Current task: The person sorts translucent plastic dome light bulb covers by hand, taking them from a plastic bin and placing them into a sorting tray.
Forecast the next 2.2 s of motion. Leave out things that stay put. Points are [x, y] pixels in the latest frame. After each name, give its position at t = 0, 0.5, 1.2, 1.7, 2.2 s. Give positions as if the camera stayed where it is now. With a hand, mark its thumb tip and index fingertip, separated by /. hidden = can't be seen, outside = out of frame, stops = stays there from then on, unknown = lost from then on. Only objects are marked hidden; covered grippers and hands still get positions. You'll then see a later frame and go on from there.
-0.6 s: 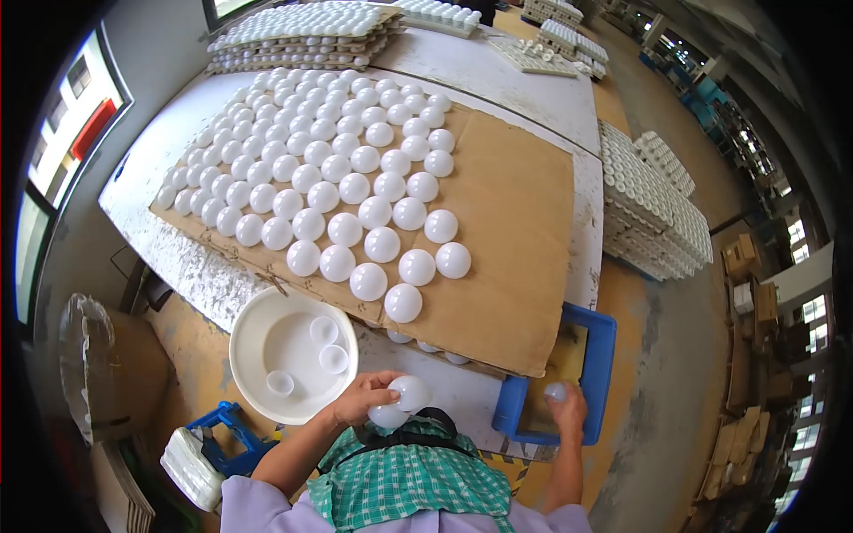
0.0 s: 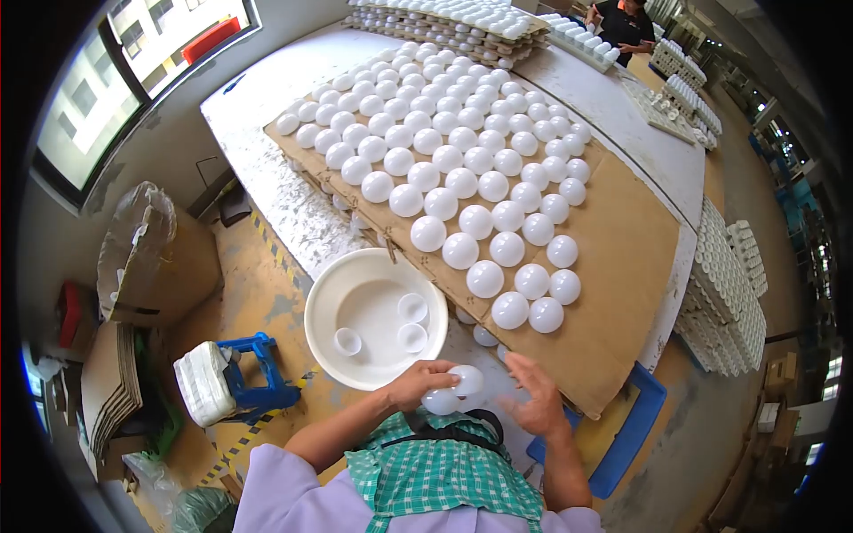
translucent white dome cover: [465, 381] [498, 415] [589, 439] [537, 341] [542, 331]
translucent white dome cover: [441, 400] [467, 413] hidden hidden hidden
translucent white dome cover: [412, 308] [412, 308] [412, 308] [405, 319] [497, 380]
translucent white dome cover: [412, 338] [412, 338] [412, 338] [408, 343] [457, 379]
left hand: [456, 380]/[467, 374] [497, 405]/[505, 401] [403, 326]/[399, 329] [398, 336]/[403, 330] [462, 387]/[473, 379]
right hand: [508, 386]/[523, 349] [493, 437]/[502, 393] [579, 445]/[595, 430] [527, 361]/[541, 330] [501, 404]/[515, 366]

